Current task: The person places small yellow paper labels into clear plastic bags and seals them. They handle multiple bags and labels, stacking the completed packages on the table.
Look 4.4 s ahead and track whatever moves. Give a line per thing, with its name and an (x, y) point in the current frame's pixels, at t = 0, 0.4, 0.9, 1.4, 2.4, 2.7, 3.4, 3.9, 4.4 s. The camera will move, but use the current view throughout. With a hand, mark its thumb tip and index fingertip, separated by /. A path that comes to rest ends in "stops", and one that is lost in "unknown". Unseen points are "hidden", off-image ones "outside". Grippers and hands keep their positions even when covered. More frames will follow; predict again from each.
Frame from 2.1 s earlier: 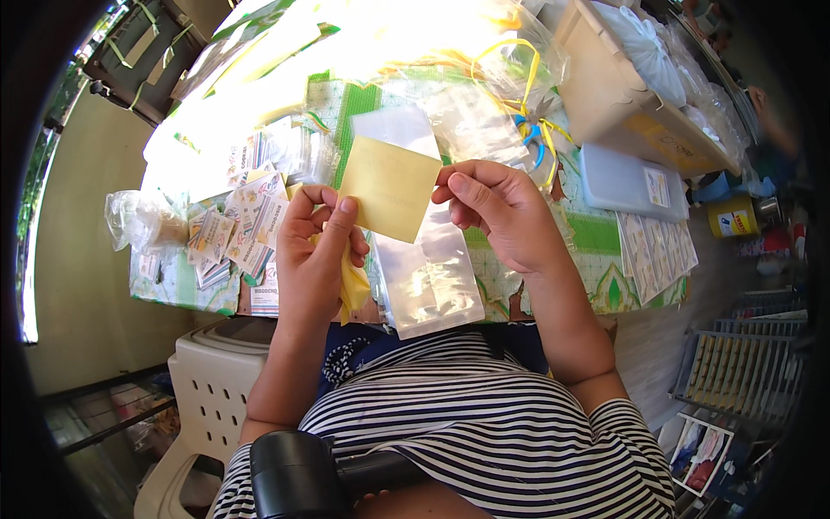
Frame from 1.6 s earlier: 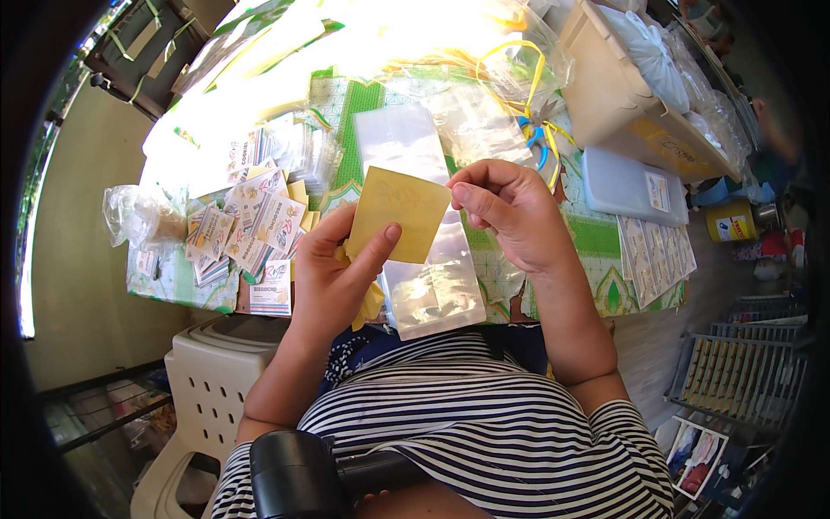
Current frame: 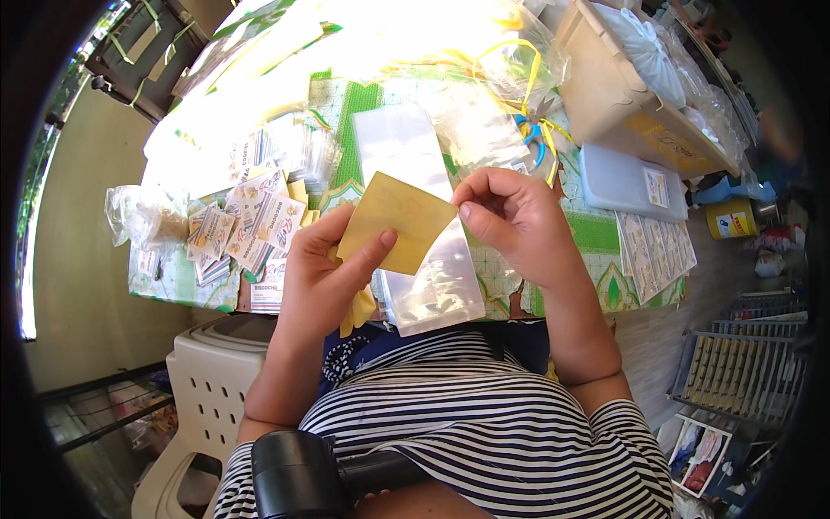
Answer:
printed sticker label with yellow back: (399, 223) (398, 210) (435, 194) (422, 196) (420, 182) (417, 212) (427, 205) (503, 167) (503, 167)
printed sticker label with yellow back: (278, 221) (278, 221) (278, 221) (278, 221) (278, 221) (278, 221) (276, 205) (276, 193) (418, 255)
clear plastic bag: (407, 165) (407, 165) (407, 165) (407, 165) (407, 165) (407, 165) (422, 200) (497, 162) (497, 162)
bunch of yellow backing papers: (358, 309) (348, 298) (373, 238) (383, 271) (362, 247) (360, 243) hidden hidden hidden
left hand: (392, 238)/(396, 223) (389, 227)/(393, 209) (430, 219)/(418, 212) (416, 241)/(411, 238) (394, 215)/(384, 217) (393, 231)/(380, 234) (326, 213)/(301, 193) (296, 205)/(287, 202) (411, 229)/(407, 225)
right hand: (458, 214)/(454, 208) (462, 219)/(458, 212) (434, 213)/(431, 211) (442, 194)/(440, 198) (444, 188)/(454, 185) (438, 226)/(455, 220) (456, 208)/(467, 203) (532, 160)/(547, 155) (433, 210)/(420, 214)

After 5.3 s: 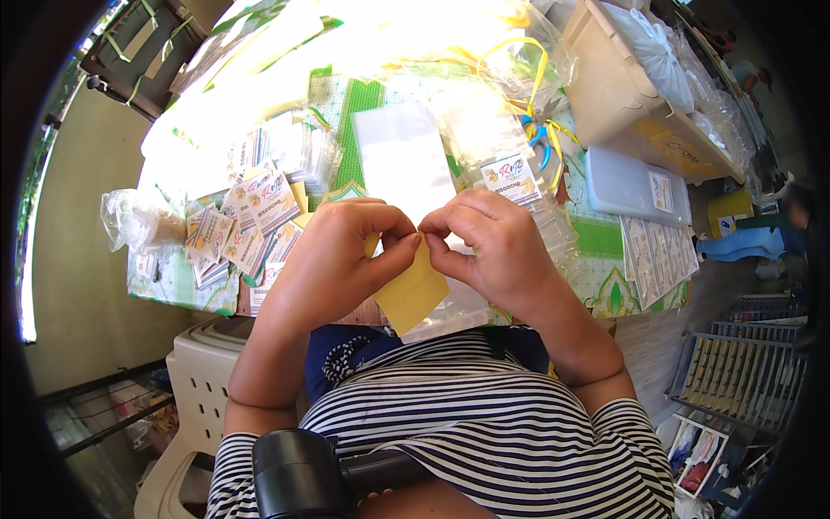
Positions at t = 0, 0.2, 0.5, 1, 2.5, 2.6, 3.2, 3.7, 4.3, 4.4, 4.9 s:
printed sticker label with yellow back: (412, 288) (412, 288) (410, 289) (393, 288) (390, 283) (390, 283) (389, 287) (387, 289) (386, 282) (386, 281) (387, 274)
left hand: (410, 243)/(402, 241) (409, 243)/(402, 241) (412, 245)/(400, 244) (404, 249)/(399, 246) (411, 247)/(406, 243) (413, 248)/(408, 244) (413, 257)/(413, 253) (415, 259)/(419, 255) (414, 251)/(417, 249) stops
right hand: (431, 239)/(434, 229) (427, 240)/(433, 228) (427, 241)/(434, 228) (435, 241)/(428, 228) (440, 252)/(429, 244) (439, 253)/(428, 245) (438, 269)/(432, 262) (440, 277)/(432, 264) (439, 272)/(432, 258) (437, 272)/(432, 257) (435, 262)/(429, 252)

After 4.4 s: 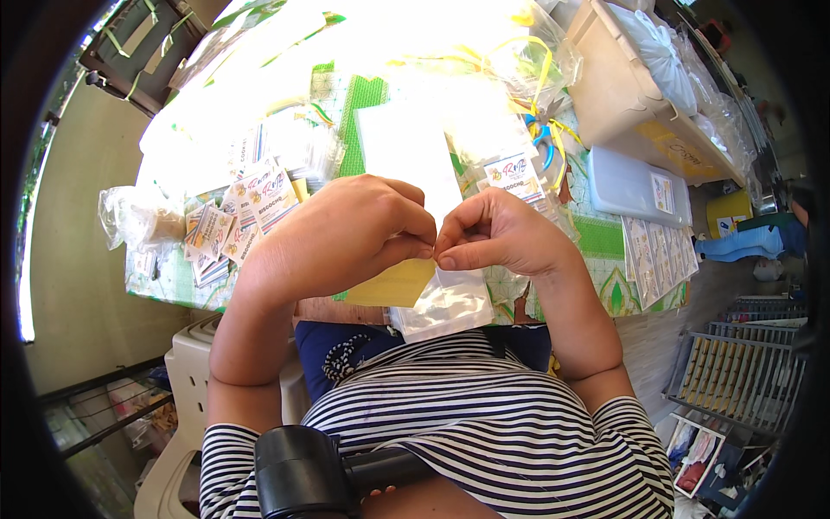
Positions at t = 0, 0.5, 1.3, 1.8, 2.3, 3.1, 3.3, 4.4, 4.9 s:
printed sticker label with yellow back: (392, 282) (393, 276) (402, 285) (400, 293) (403, 294) (405, 295) (409, 297) (402, 287) (404, 288)
right hand: (442, 272)/(437, 256) (440, 262)/(433, 251) (448, 252)/(437, 239) (447, 265)/(438, 253) (452, 265)/(443, 252) (453, 258)/(449, 241) (451, 251)/(454, 238) (457, 249)/(450, 247) (453, 259)/(447, 253)

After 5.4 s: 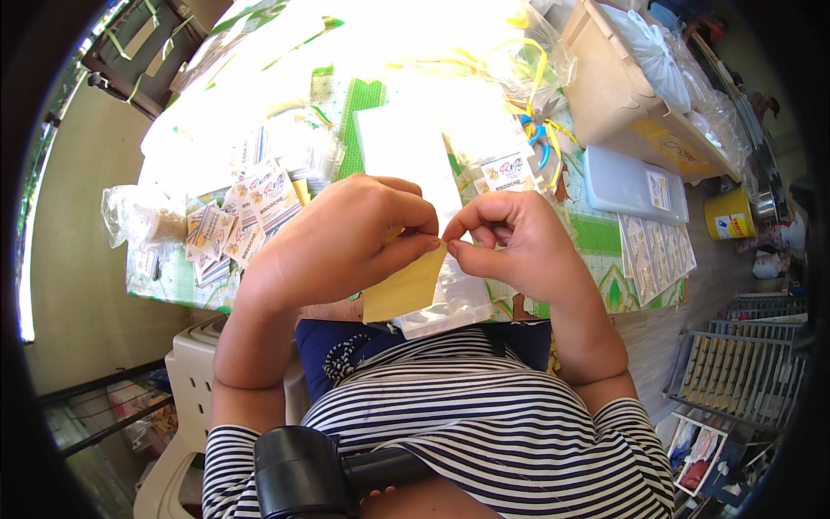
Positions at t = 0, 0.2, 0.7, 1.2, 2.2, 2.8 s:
printed sticker label with yellow back: (403, 283) (406, 286) (408, 287) (410, 286) (410, 257) (423, 211)
left hand: (429, 243)/(423, 239) (433, 246)/(422, 242) (436, 248)/(424, 245) (436, 249)/(430, 243) (423, 230)/(417, 221) (411, 181)/(394, 173)
right hand: (453, 255)/(448, 244) (455, 251)/(449, 237) (458, 256)/(453, 243) (463, 251)/(455, 245) (450, 236)/(447, 224) (453, 213)/(448, 214)

